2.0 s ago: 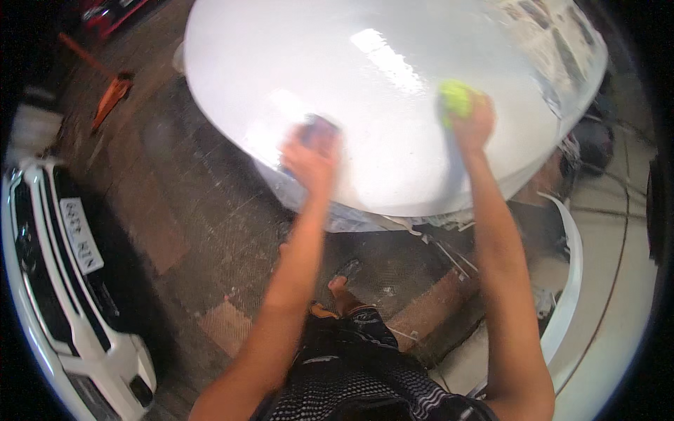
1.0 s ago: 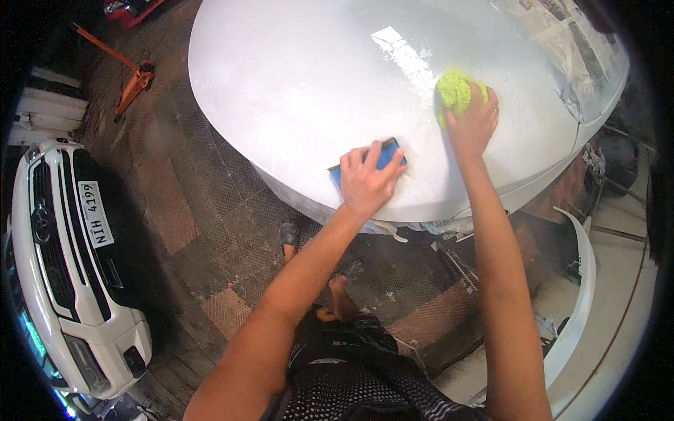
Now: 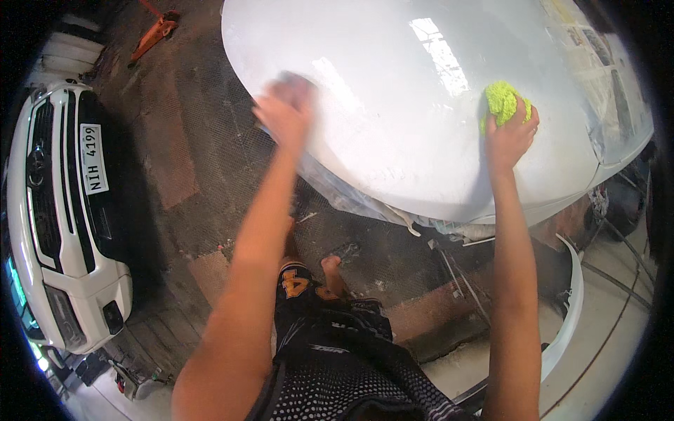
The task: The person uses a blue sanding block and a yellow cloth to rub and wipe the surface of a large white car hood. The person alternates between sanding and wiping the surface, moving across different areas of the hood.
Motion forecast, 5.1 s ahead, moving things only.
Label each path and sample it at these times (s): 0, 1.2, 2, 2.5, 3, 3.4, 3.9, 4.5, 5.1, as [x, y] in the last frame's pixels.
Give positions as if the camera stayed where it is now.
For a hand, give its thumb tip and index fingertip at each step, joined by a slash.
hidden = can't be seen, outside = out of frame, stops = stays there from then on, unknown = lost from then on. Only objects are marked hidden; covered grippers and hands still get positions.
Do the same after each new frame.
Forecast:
blue sanding block: [284, 100] [306, 111] [410, 114] [374, 95] [302, 55] [311, 96] [242, 107] [342, 168] [259, 65]
yellow microfiber cloth: [504, 105] [506, 105] [501, 107] [486, 108] [489, 103] [498, 102] [497, 97] [507, 105] [497, 103]
left hand: [308, 91]/[291, 83] [325, 109]/[312, 95] [438, 127]/[443, 113] [393, 109]/[401, 98] [322, 47]/[317, 30] [334, 92]/[325, 80] [258, 89]/[244, 83] [352, 147]/[338, 125] [276, 47]/[262, 46]
right hand: [491, 111]/[517, 96] [492, 110]/[520, 95] [487, 116]/[515, 99] [469, 118]/[501, 100] [470, 114]/[502, 96] [485, 110]/[513, 93] [486, 105]/[512, 89] [495, 112]/[522, 99] [485, 114]/[512, 96]

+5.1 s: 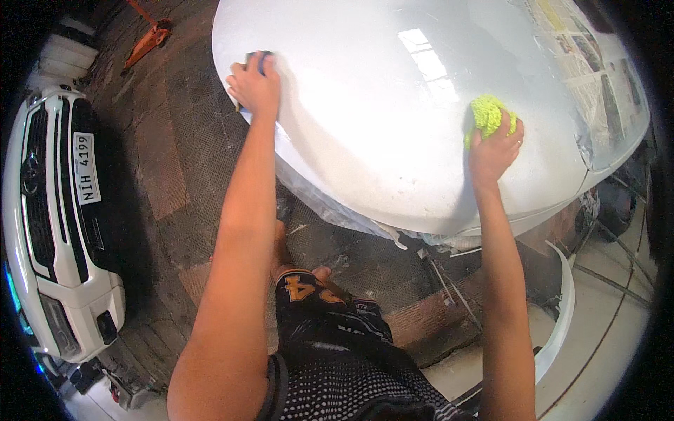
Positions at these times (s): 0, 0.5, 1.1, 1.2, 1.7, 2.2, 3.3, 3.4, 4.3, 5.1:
blue sanding block: [254, 78] [293, 37] [419, 121] [393, 49] outside [454, 13] [350, 107] [280, 48] [250, 106] [254, 134]
yellow microfiber cloth: [489, 118] [483, 116] [488, 125] [481, 119] [476, 122] [476, 121] [491, 134] [489, 133] [491, 118] [495, 117]
left hand: [271, 60]/[257, 59] [320, 19]/[308, 17] [437, 141]/[449, 134] [414, 63]/[420, 56] outside [482, 26]/[479, 17] [366, 119]/[379, 110] [303, 38]/[295, 39] [265, 84]/[252, 85] [269, 115]/[255, 107]
right hand: [477, 129]/[504, 111] [469, 127]/[498, 108] [469, 137]/[500, 117] [463, 134]/[495, 112] [456, 133]/[491, 111] [457, 135]/[492, 113] [479, 140]/[509, 122] [479, 139]/[507, 119] [481, 125]/[507, 107] [486, 121]/[511, 105]

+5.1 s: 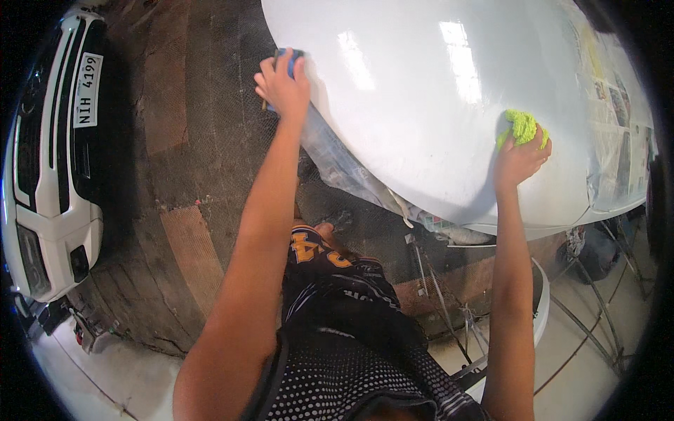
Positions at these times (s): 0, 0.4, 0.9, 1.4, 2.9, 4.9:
blue sanding block: [283, 78] [277, 70] [271, 70] [281, 31] [317, 68] [311, 82]
yellow microfiber cloth: [521, 129] [523, 131] [521, 130] [525, 144] [528, 170] [515, 131]
left hand: [304, 63]/[291, 52] [295, 56]/[286, 49] [293, 57]/[280, 46] [300, 20]/[292, 15] [338, 63]/[336, 43] [351, 86]/[329, 75]
right hand: [512, 130]/[539, 124] [512, 133]/[540, 127] [513, 131]/[540, 125] [519, 142]/[544, 138] [522, 167]/[545, 165] [503, 135]/[532, 123]

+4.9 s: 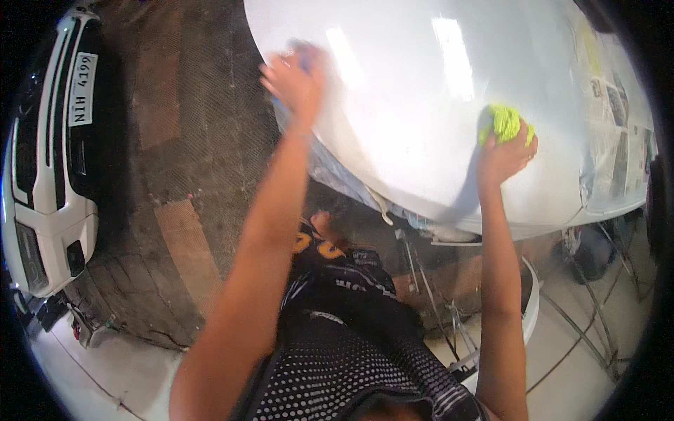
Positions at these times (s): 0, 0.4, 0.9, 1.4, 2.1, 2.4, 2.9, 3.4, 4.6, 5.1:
blue sanding block: [295, 74] [308, 81] [393, 129] [376, 44] [428, 118] [405, 83] [411, 22] [417, 19] [363, 19] [357, 70]
yellow microfiber cloth: [505, 125] [504, 122] [506, 128] [499, 125] [497, 126] [493, 107] [518, 110] [526, 165] [527, 168] [529, 171]
left hand: [335, 77]/[313, 66] [331, 66]/[303, 62] [396, 90]/[385, 72] [405, 44]/[391, 35] [447, 137]/[456, 126] [433, 90]/[430, 74] [446, 28]/[437, 17] [450, 32]/[444, 18] [398, 11]/[384, 2] [385, 67]/[371, 53]
right hand: [494, 129]/[524, 118] [491, 126]/[521, 115] [490, 132]/[523, 122] [478, 130]/[515, 117] [472, 126]/[508, 115] [476, 109]/[492, 95] [503, 108]/[525, 105] [495, 158]/[538, 171] [502, 163]/[541, 174] [506, 165]/[544, 177]

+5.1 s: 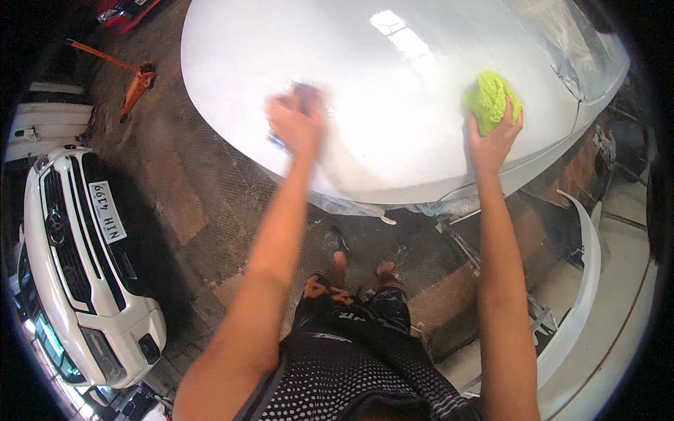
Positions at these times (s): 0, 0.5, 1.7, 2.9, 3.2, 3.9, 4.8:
blue sanding block: [295, 115] [385, 124] [397, 121] [252, 228] [247, 224] [348, 138] [321, 119]
left hand: [314, 99]/[297, 94] [409, 119]/[404, 105] [424, 121]/[430, 107] [258, 215]/[236, 203] [251, 208]/[224, 195] [335, 171]/[335, 146] unknown
right hand: [470, 112]/[509, 97] [473, 117]/[510, 102] [466, 114]/[503, 99] [415, 135]/[448, 116] [250, 232]/[255, 203] [327, 129]/[363, 127] [310, 114]/[305, 94]

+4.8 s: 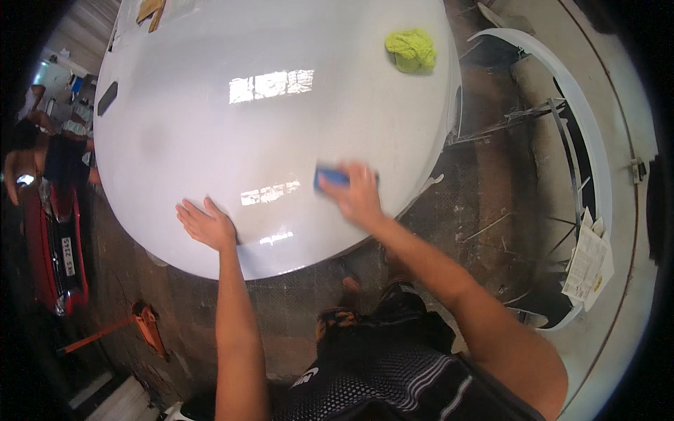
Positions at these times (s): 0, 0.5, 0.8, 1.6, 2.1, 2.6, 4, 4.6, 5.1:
blue sanding block: [345, 181] [331, 185] [372, 37] [352, 87] [387, 65] [388, 59] [347, 81] [340, 197] [395, 99]
right hand: [333, 187]/[317, 179] [317, 194]/[307, 183] [349, 39]/[360, 30] [328, 106]/[334, 92] [358, 88]/[356, 77] [366, 75]/[371, 62] [340, 73]/[350, 59] [335, 193]/[331, 175] [368, 111]/[374, 90]

